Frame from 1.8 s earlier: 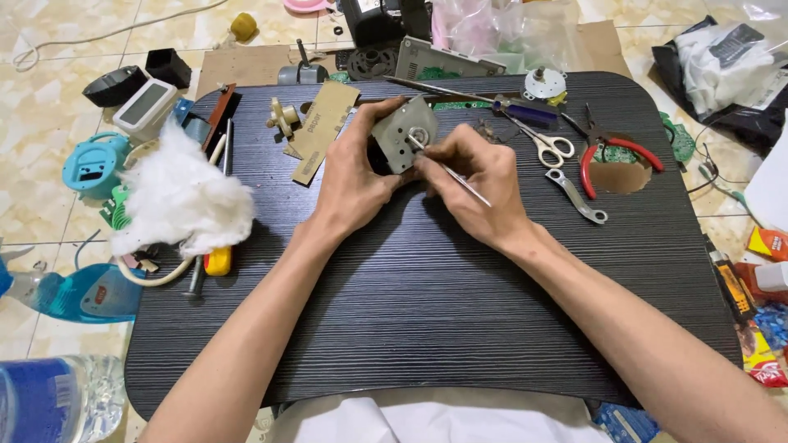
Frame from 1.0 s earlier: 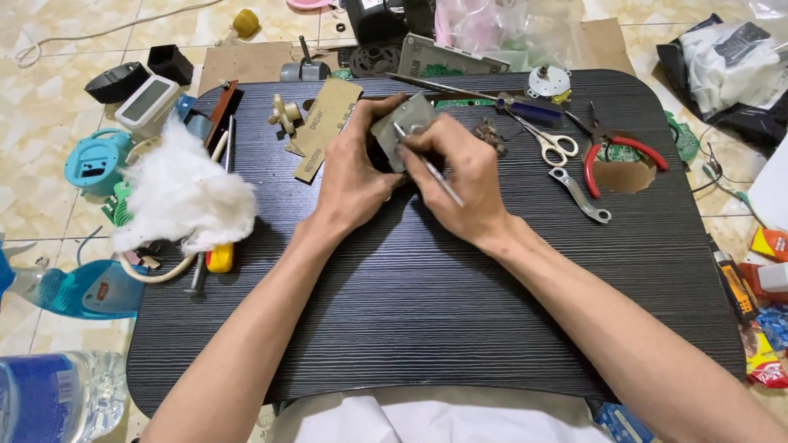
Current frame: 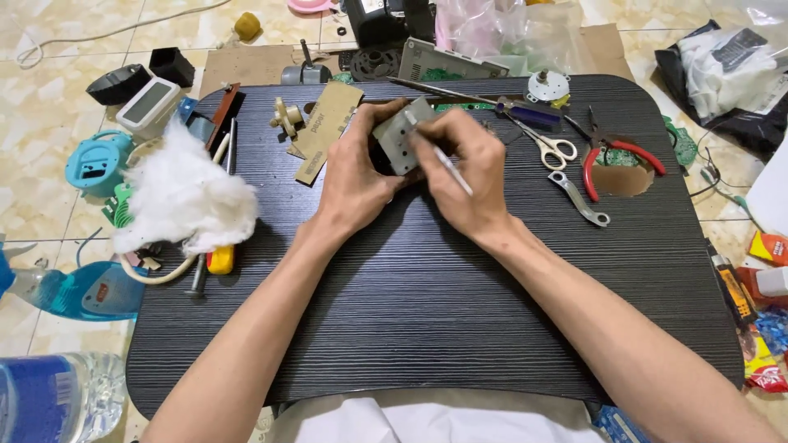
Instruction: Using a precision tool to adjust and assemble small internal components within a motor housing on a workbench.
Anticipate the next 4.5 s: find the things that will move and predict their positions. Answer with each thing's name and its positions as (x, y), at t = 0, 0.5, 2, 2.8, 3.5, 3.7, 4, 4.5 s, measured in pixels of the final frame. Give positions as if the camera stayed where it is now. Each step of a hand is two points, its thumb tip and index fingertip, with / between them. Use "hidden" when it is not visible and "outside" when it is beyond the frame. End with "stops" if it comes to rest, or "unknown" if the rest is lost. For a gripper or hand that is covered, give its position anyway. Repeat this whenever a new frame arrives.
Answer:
left hand: (414, 180)/(401, 108) (428, 178)/(402, 105) (425, 179)/(403, 109) (419, 181)/(403, 109) (426, 168)/(397, 116) (428, 177)/(396, 114) (422, 176)/(397, 115) (424, 168)/(398, 115)
right hand: (412, 136)/(418, 135) (424, 124)/(432, 128) (416, 132)/(423, 133) (428, 132)/(435, 132) (418, 146)/(420, 145) (423, 142)/(427, 146) (414, 150)/(418, 154) (421, 147)/(424, 147)

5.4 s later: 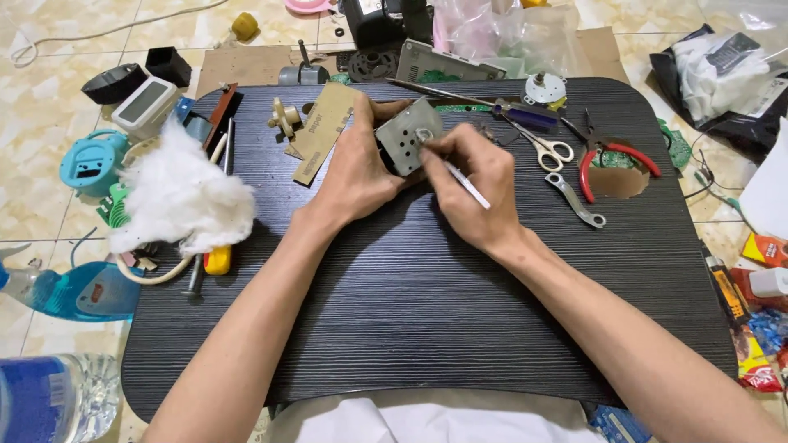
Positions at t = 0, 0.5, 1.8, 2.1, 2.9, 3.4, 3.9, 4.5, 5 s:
gray metal motor housing: (408, 134) (407, 134) (410, 135) (408, 133) (408, 135) (384, 108) (370, 107) (398, 141) (413, 139)
thin metal tweezers: (458, 176) (463, 162) (479, 154) (465, 168) (460, 170) (501, 150) (499, 157) (478, 151) (481, 152)
left hand: (430, 178)/(394, 116) (427, 178)/(396, 117) (432, 179)/(395, 116) (429, 179)/(394, 116) (429, 177)/(395, 117) (417, 148)/(363, 99) (326, 80)/(376, 90) (358, 82)/(399, 110) (422, 123)/(400, 100)
right hand: (424, 153)/(427, 152) (431, 140)/(436, 141) (443, 132)/(447, 132) (428, 147)/(431, 145) (422, 150)/(424, 146) (472, 118)/(465, 114) (460, 131)/(455, 146) (436, 138)/(441, 124) (446, 133)/(436, 141)

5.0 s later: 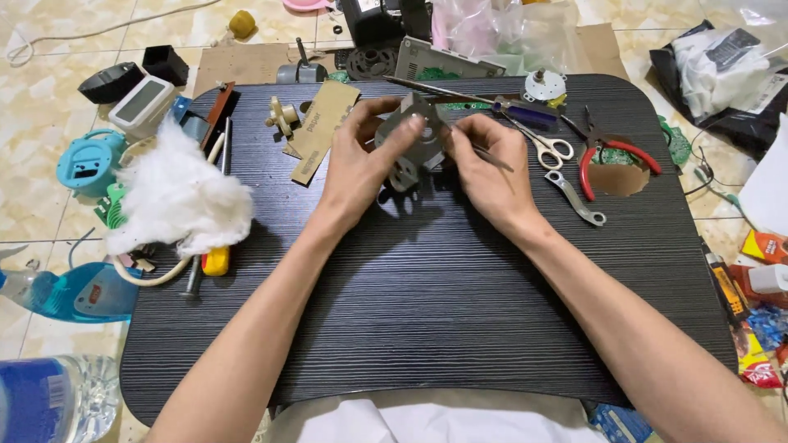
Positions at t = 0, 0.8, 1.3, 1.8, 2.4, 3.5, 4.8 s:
thin metal tweezers: (480, 150) (474, 158) (472, 154) (465, 159) (454, 157) (451, 154) (440, 169)
left hand: (421, 121)/(398, 99) (373, 101)/(376, 100) (398, 111)/(363, 103) (395, 123)/(376, 103) (388, 111)/(359, 103) (383, 115)/(385, 106) (354, 96)/(372, 114)
right hand: (445, 132)/(435, 140) (434, 156)/(434, 148) (436, 147)/(445, 142) (436, 151)/(442, 149) (424, 149)/(431, 146) (417, 149)/(426, 143) (414, 161)/(427, 174)

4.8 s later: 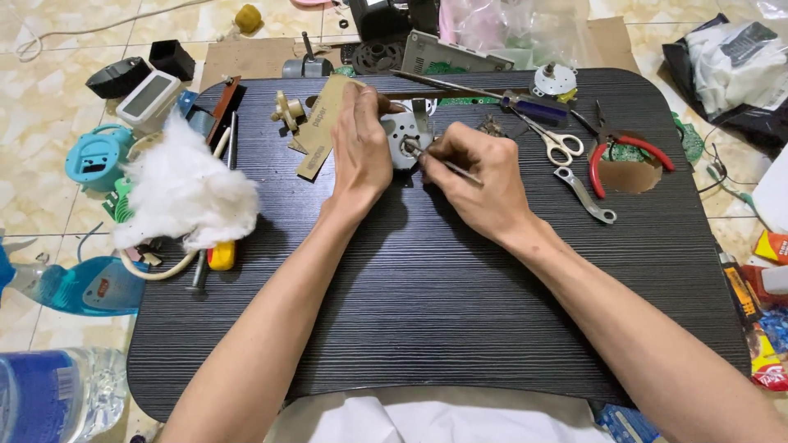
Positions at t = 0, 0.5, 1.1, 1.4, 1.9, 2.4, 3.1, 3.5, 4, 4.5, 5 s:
thin metal tweezers: (448, 165) (445, 175) (450, 169) (451, 169) (461, 155) (461, 150) (460, 149) (458, 153) stops
left hand: (361, 90)/(379, 109) (363, 96)/(378, 109) (366, 95)/(376, 110) (367, 99)/(377, 111) (367, 99)/(384, 100) (368, 104)/(381, 101) (369, 102)/(379, 98) (370, 104)/(379, 100) (370, 102)/(380, 100) stops
right hand: (421, 156)/(435, 170) (423, 167)/(433, 178) (418, 165)/(432, 173) (420, 166)/(434, 175) (426, 153)/(430, 157) (425, 153)/(426, 156) (428, 148)/(430, 150) (426, 150)/(426, 155) (425, 150)/(427, 154) (421, 157)/(425, 161) (423, 159)/(427, 164)

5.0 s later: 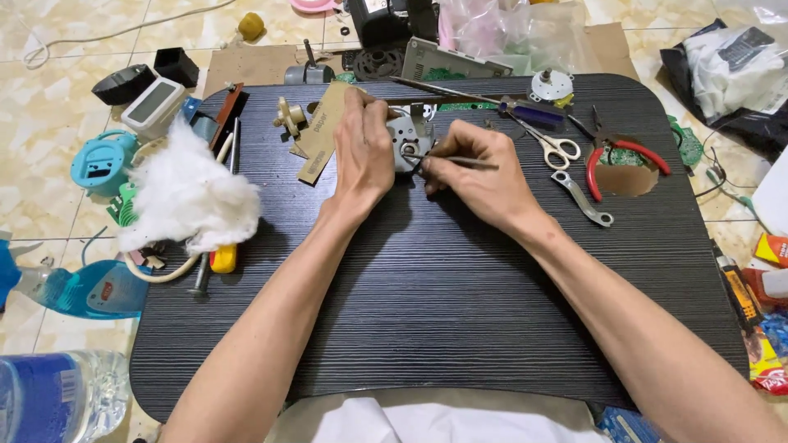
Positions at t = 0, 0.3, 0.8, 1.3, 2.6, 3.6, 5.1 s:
left hand: (371, 102)/(384, 105) (373, 104)/(385, 108) (371, 103)/(383, 105) (369, 102)/(381, 105) (378, 120)/(384, 112) (393, 125)/(382, 119) (384, 125)/(391, 152)

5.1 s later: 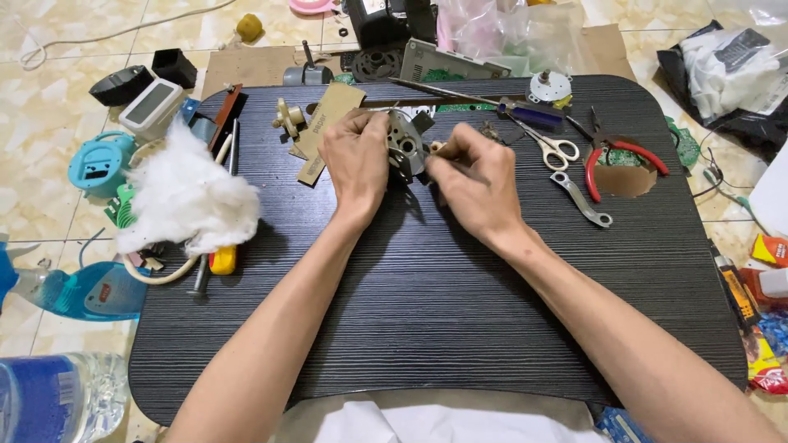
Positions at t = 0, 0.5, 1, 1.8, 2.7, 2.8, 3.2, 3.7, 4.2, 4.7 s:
thin metal tweezers: (458, 166) (457, 162) (449, 173) (452, 172) (449, 163) (446, 177) (451, 174) (498, 170) (446, 197) (454, 209)
small dirty cotton wad: (489, 132) (489, 132) (489, 132) (489, 132) (489, 132) (489, 132) (489, 132) (482, 135) (458, 136) (433, 138)
left hand: (383, 126)/(390, 152) (383, 125)/(389, 154) (385, 123)/(391, 152) (379, 127)/(385, 154) (385, 123)/(390, 150) (384, 124)/(392, 150) (381, 122)/(391, 147) (374, 97)/(388, 113) (423, 119)/(400, 98) (388, 126)/(384, 104)
right hand: (433, 162)/(436, 168) (429, 161)/(434, 170) (427, 167)/(430, 171) (426, 166)/(431, 169) (428, 162)/(433, 169) (426, 171)/(431, 177) (425, 168)/(430, 173) (491, 143)/(482, 132) (418, 155)/(414, 168) (440, 165)/(431, 169)

